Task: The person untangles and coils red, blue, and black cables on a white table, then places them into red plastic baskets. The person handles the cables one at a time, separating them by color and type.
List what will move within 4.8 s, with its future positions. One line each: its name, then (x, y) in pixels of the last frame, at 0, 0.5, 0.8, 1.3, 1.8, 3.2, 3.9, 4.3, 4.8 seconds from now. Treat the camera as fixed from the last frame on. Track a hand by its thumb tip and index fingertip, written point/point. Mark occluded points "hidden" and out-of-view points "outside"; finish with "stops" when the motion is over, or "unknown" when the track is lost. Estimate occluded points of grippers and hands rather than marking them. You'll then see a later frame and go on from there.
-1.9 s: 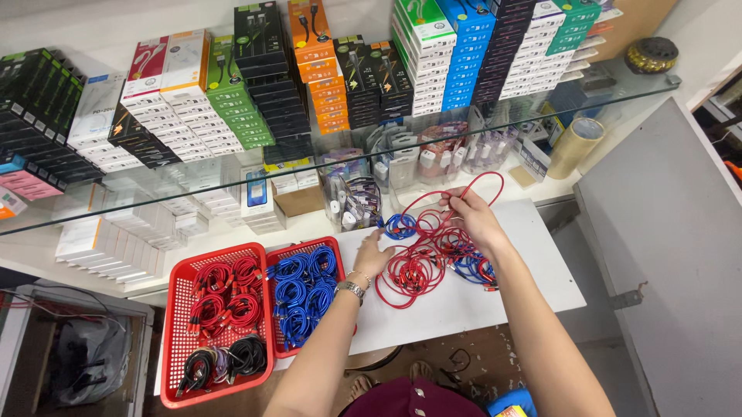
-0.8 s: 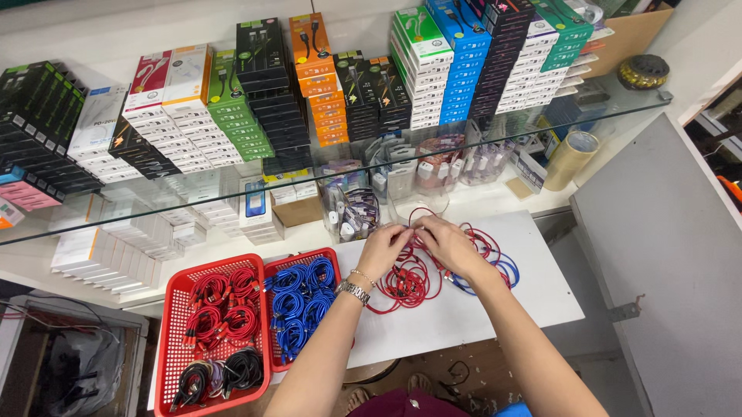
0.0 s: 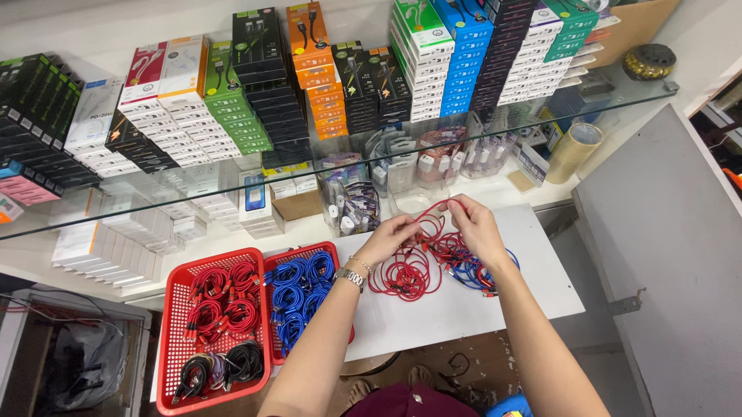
red multi-head charging cable: (431, 211) (418, 204) (422, 225) (420, 231) (386, 211) (369, 213) (400, 221) (413, 247) (421, 205)
left hand: (416, 229)/(419, 236) (385, 215)/(395, 218) (416, 228)/(422, 230) (409, 246)/(401, 228) (332, 207)/(343, 213) (323, 204)/(340, 204) (376, 222)/(388, 236) (406, 237)/(405, 260) (377, 218)/(384, 225)
right hand: (450, 202)/(441, 209) (485, 212)/(489, 213) (431, 228)/(428, 214) (427, 233)/(425, 230) (493, 224)/(487, 231) (497, 240)/(501, 244) (448, 240)/(443, 245) (409, 246)/(405, 231) (446, 206)/(440, 209)

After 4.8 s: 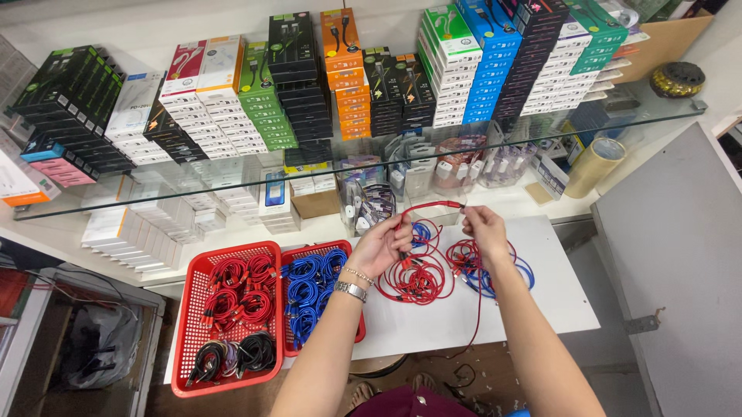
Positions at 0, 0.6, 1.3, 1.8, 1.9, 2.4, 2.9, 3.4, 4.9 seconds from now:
red multi-head charging cable: (441, 206) (429, 228) (408, 221) (427, 221) (423, 223) (435, 229) (415, 215) (429, 239) (431, 239)
left hand: (397, 216)/(404, 223) (411, 229)/(415, 240) (412, 191)/(421, 200) (415, 216)/(424, 229) (410, 207)/(422, 214) (422, 226)/(429, 248) (408, 198)/(430, 206) (430, 230)/(434, 246) (428, 227)/(433, 241)
right hand: (464, 210)/(458, 213) (438, 225)/(430, 239) (417, 247)/(406, 261) (461, 218)/(454, 221) (441, 240)/(433, 243) (471, 210)/(460, 218) (424, 261)/(421, 273) (477, 215)/(472, 221) (438, 244)/(441, 242)

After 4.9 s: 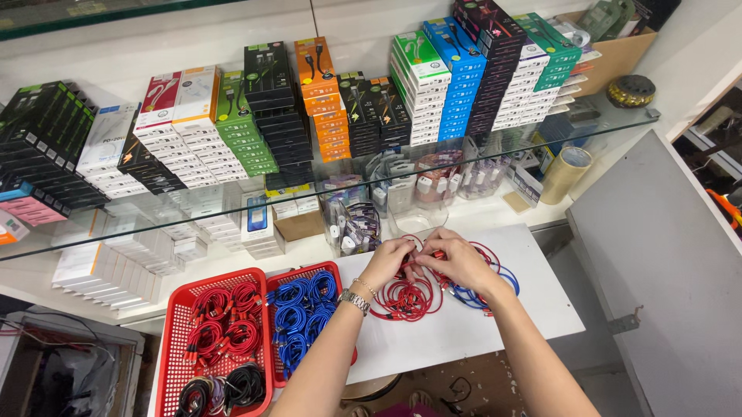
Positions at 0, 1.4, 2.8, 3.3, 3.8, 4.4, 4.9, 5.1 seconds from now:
red multi-head charging cable: (414, 255) (418, 251) (258, 305) (228, 332) (241, 332) stops
left hand: (411, 243)/(417, 256) (409, 250)/(416, 244) (253, 315)/(241, 310) (223, 340)/(212, 340) (230, 310)/(220, 309) (357, 267)/(355, 264) (391, 278)/(391, 278) (388, 274)/(389, 269)
right hand: (421, 259)/(424, 257) (440, 251)/(426, 247) (269, 293)/(267, 284) (233, 318)/(230, 309) (250, 294)/(250, 287) (365, 264)/(364, 259) (398, 293)/(402, 295) (391, 267)/(389, 271)

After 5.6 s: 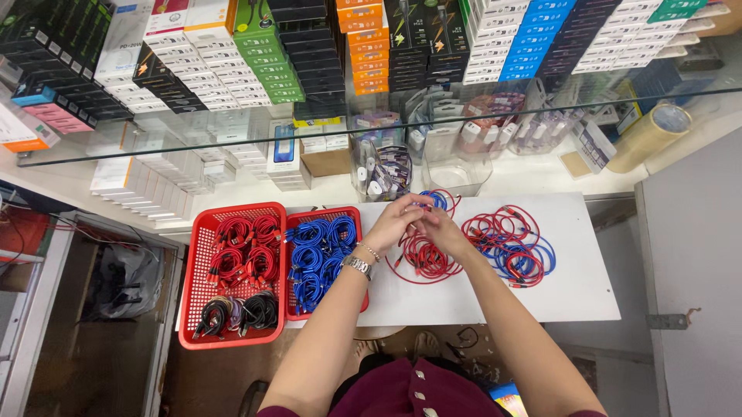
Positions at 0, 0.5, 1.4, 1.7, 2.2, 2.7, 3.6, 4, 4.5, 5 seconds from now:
red multi-head charging cable: (421, 241) (420, 191) (405, 170) (405, 188) (382, 205) (366, 193) (430, 179) (424, 217) (408, 230) (435, 184)
left hand: (419, 212)/(429, 204) (377, 201)/(379, 198) (388, 209)/(391, 208) (408, 198)/(420, 211) (384, 184)/(401, 200) (322, 184)/(342, 192) (367, 163)/(391, 174) (411, 191)/(419, 215) (408, 202)/(408, 221) (392, 195)/(397, 214)
right hand: (420, 218)/(417, 218) (478, 177)/(463, 187) (431, 171)/(422, 182) (427, 190)/(421, 178) (407, 232)/(410, 223) (470, 188)/(470, 192) (523, 237)/(523, 251) (455, 227)/(445, 234) (433, 203)/(426, 214) (482, 173)/(471, 179)

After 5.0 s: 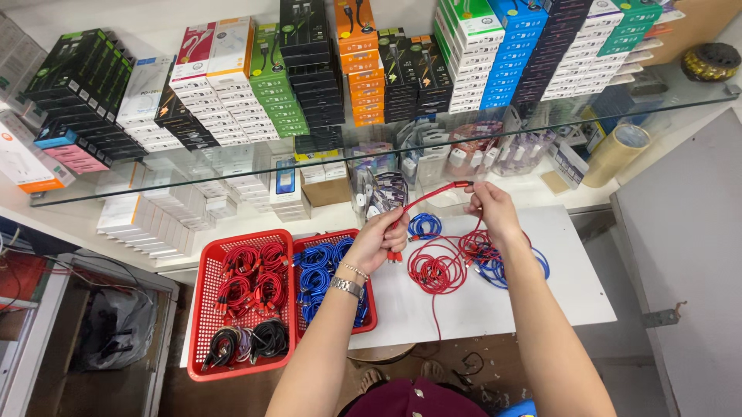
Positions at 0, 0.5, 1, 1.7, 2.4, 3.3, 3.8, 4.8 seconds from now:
red multi-head charging cable: (435, 193) (406, 232) (423, 221) (439, 224) (438, 232) (440, 214) (418, 233) (419, 227)
left hand: (397, 206)/(404, 223) (406, 211)/(413, 218) (420, 199)/(432, 208) (429, 211)/(443, 227) (436, 228)/(435, 247) (423, 193)/(430, 208) (416, 226)/(408, 243) (422, 220)/(428, 230)
right hand: (474, 186)/(465, 191) (416, 247)/(410, 263) (432, 222)/(426, 228) (458, 196)/(455, 204) (471, 200)/(462, 205) (454, 210)/(444, 210) (439, 229)/(434, 230) (430, 230)/(444, 203)

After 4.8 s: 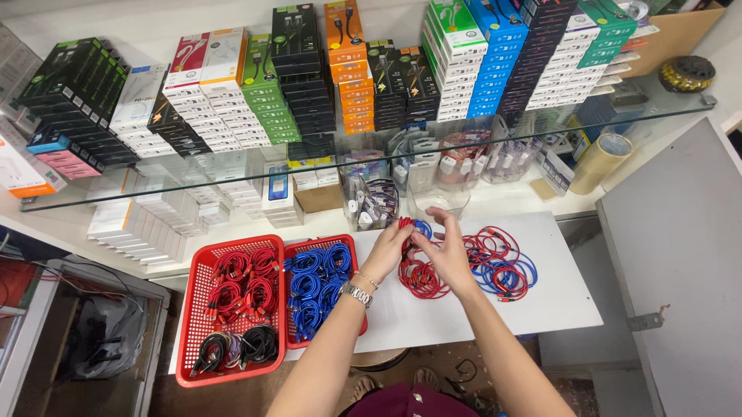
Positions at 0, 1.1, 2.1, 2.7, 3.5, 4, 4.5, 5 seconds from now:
red multi-head charging cable: (406, 232) (392, 230) (269, 251) (271, 247) (258, 259) stops
blue coiled charging cable: (421, 231) (421, 231) (421, 231) (421, 231) (411, 230) (417, 232) (421, 244) (440, 230)
left hand: (409, 225)/(416, 235) (385, 225)/(379, 213) (242, 259)/(239, 258) (251, 245)/(245, 242) (402, 238)/(399, 232) (415, 263)/(402, 258) (400, 256)/(403, 262) (429, 236)/(430, 238)
right hand: (417, 235)/(430, 208) (401, 227)/(398, 227) (271, 244)/(272, 236) (263, 237)/(263, 230) (422, 238)/(424, 229) (427, 255)/(419, 250) (435, 235)/(434, 225) (478, 203)/(474, 197)

